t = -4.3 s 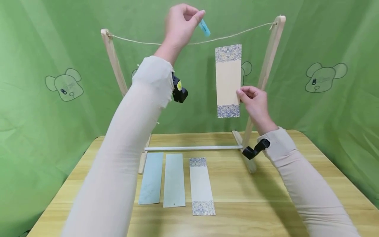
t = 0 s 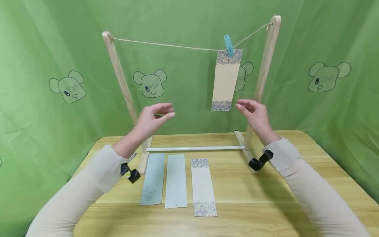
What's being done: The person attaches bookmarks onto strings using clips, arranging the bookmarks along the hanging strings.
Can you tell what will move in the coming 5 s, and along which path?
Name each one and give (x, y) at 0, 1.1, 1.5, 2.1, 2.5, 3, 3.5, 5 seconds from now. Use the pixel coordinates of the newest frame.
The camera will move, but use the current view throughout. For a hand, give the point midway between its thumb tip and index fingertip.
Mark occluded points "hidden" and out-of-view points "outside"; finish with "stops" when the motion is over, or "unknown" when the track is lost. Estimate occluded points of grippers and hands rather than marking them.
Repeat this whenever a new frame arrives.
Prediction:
white bookmark with patterned ends: (203, 186) (203, 186) (203, 186) (202, 186) (205, 185) (206, 181) (209, 183) (202, 138)
turquoise clip: hidden (118, 168) (118, 168) (118, 168) (118, 168) (118, 168) (116, 167) (132, 146)
left hand: (183, 109) (134, 148) (129, 157) (125, 161) (125, 165) (125, 168) (123, 166) (139, 141)
right hand: (245, 104) (229, 161) (220, 174) (213, 183) (216, 184) (222, 180) (226, 177) (223, 140)

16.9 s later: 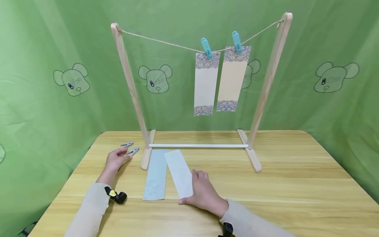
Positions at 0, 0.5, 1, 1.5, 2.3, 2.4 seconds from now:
right hand: (196, 184) (195, 184) (198, 181) (198, 182) (205, 172) (206, 173)

